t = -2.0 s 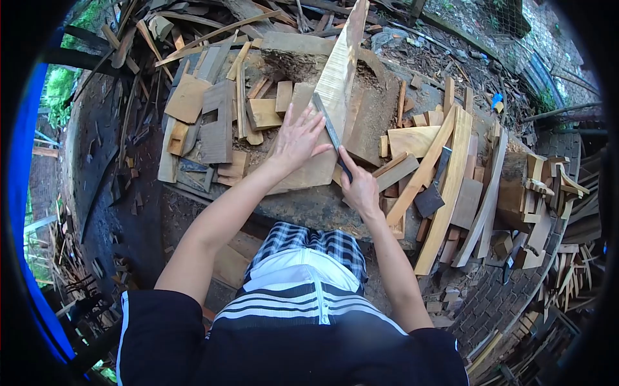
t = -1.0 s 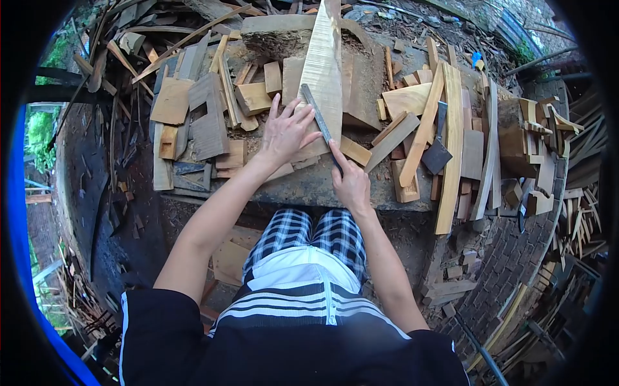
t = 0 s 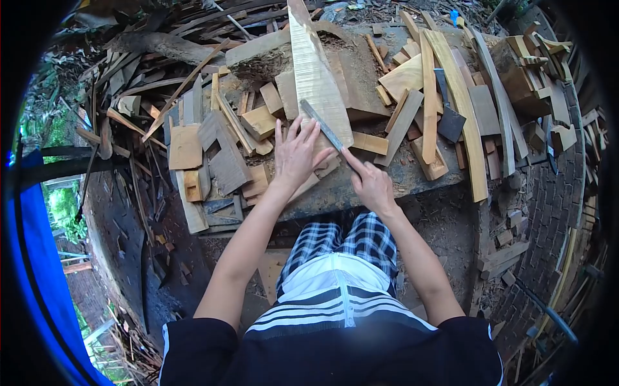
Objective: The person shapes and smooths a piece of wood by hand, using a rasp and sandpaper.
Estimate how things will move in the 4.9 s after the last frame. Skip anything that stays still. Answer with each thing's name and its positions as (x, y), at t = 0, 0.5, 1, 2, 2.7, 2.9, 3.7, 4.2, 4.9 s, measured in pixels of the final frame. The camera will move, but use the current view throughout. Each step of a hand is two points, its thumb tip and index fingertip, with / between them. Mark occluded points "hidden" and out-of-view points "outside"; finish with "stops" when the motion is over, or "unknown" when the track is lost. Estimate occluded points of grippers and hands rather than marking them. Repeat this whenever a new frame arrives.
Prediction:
metal rasp: (329, 133) (327, 131) (328, 134) (335, 125) (325, 83) (331, 100) (319, 72) (323, 77) (348, 100)
left hand: (332, 153)/(316, 125) (327, 150)/(311, 123) (329, 154)/(313, 125) (335, 145)/(320, 113) (327, 101)/(310, 76) (332, 119)/(316, 91) (325, 89)/(306, 65) (332, 93)/(312, 69) (301, 139)/(288, 132)
right hand: (356, 177)/(345, 150) (358, 166)/(342, 142) (360, 166)/(347, 144) (359, 154)/(351, 134) (349, 111)/(341, 97) (354, 124)/(345, 107) (342, 98)/(335, 83) (345, 103)/(338, 87) (373, 133)/(369, 115)

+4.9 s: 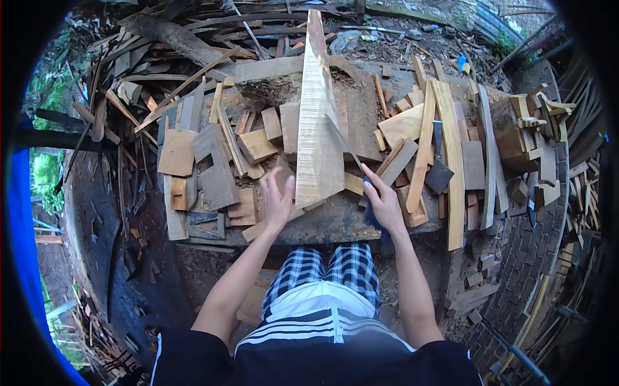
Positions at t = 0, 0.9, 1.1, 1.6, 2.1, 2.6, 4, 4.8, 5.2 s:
long tapered pale wooden board: (318, 125) (290, 145) (285, 142) (311, 142) (295, 143) (284, 136) (310, 141) (309, 139) (314, 125)
metal rasp: (348, 148) (391, 199) (389, 197) (374, 183) (365, 177) (356, 171) (339, 166) (310, 166) (327, 166)
blue cloth rag: (372, 214) (380, 245) (378, 243) (370, 246) (366, 244) (362, 241) (346, 229) hidden hidden
left hand: (296, 176)/(284, 165) (262, 196)/(278, 199) (257, 193)/(272, 197) (296, 209)/(307, 208) (287, 209)/(289, 194) (279, 223)/(266, 191) (303, 184)/(294, 174) (300, 174)/(279, 147) (305, 179)/(297, 169)
right hand: (365, 184)/(365, 165) (386, 212)/(390, 195) (383, 209)/(387, 193) (372, 216)/(378, 201) unknown

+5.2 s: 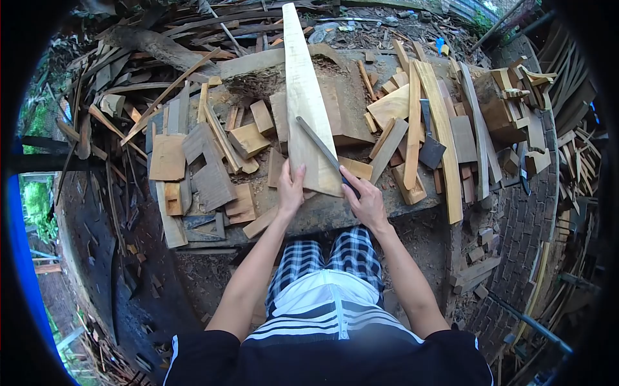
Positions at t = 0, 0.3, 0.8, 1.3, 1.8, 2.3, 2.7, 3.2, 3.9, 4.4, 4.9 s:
long tapered pale wooden board: (306, 111) (306, 101) (305, 100) (305, 99) (303, 101) (304, 100) (303, 97) (301, 98) (311, 103) (298, 116) (298, 118)
metal rasp: (324, 150) (321, 148) (321, 105) (319, 95) (316, 85) (314, 77) (313, 67) (392, 109) (394, 113) (394, 113) hidden
blue cloth rag: hidden hidden hidden hidden hidden hidden hidden (385, 175) (375, 152) stops
left hand: (303, 165)/(293, 157) (298, 157)/(283, 135) (303, 119)/(284, 94) (305, 117)/(289, 94) (301, 109)/(290, 89) (304, 100)/(290, 81) (304, 84)/(290, 68) (285, 152)/(281, 152) (297, 145)/(302, 148) (289, 185)/(287, 184) (292, 181)/(289, 184)
right hand: (343, 188)/(342, 166) (342, 185)/(337, 165) (333, 138)/(326, 124) (338, 137)/(331, 121) (335, 128)/(327, 113) (332, 122)/(325, 105) (329, 105)/(322, 91) (385, 138)/(393, 123) (392, 178)/(395, 164) (434, 161)/(447, 157) (423, 143)/(428, 140)

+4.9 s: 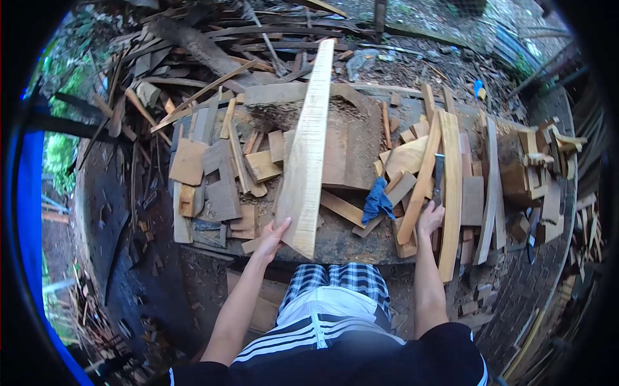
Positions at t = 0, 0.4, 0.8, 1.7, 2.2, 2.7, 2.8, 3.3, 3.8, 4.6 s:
long tapered pale wooden board: (307, 159) (315, 149) (313, 153) (317, 147) (315, 141) (314, 136) (315, 132) (315, 127) (313, 122) (316, 130)
dark square of sandpaper: (432, 207) (315, 193) (317, 118) (316, 109) (316, 98) (317, 88) (315, 71) (314, 56) (315, 53) (317, 50)
left hand: (288, 218)/(287, 218) (308, 220)/(297, 216) (320, 204)/(294, 180) (310, 134)/(296, 120) (334, 147)/(311, 119) (333, 146)/(326, 121) (334, 146)/(328, 121) (333, 147)/(331, 123) stops
right hand: (429, 200)/(435, 197) (322, 206)/(312, 189) (317, 129)/(313, 117) (318, 116)/(313, 105) (319, 102)/(313, 93) (318, 92)/(315, 86) (316, 77)/(314, 73) (312, 60)/(311, 56) (309, 40)/(311, 42) (316, 60)/(313, 54)

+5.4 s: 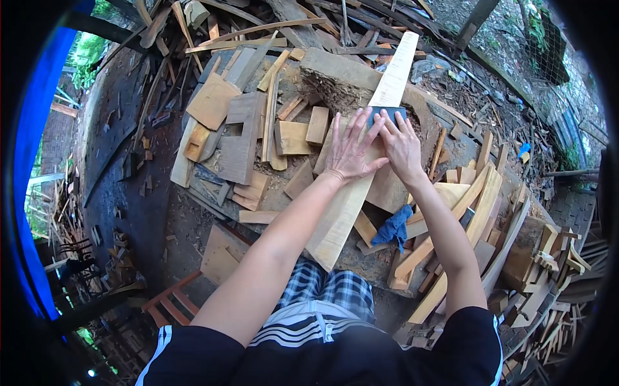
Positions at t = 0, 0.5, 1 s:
long tapered pale wooden board: (365, 154) (358, 166) (362, 156)
dark square of sandpaper: (387, 118) (362, 176) (354, 184)
left hand: (387, 160)/(381, 117) (309, 231)/(301, 213) (326, 219)/(325, 209)
right hand: (385, 133)/(379, 111) (364, 184)/(356, 164) (356, 193)/(347, 174)

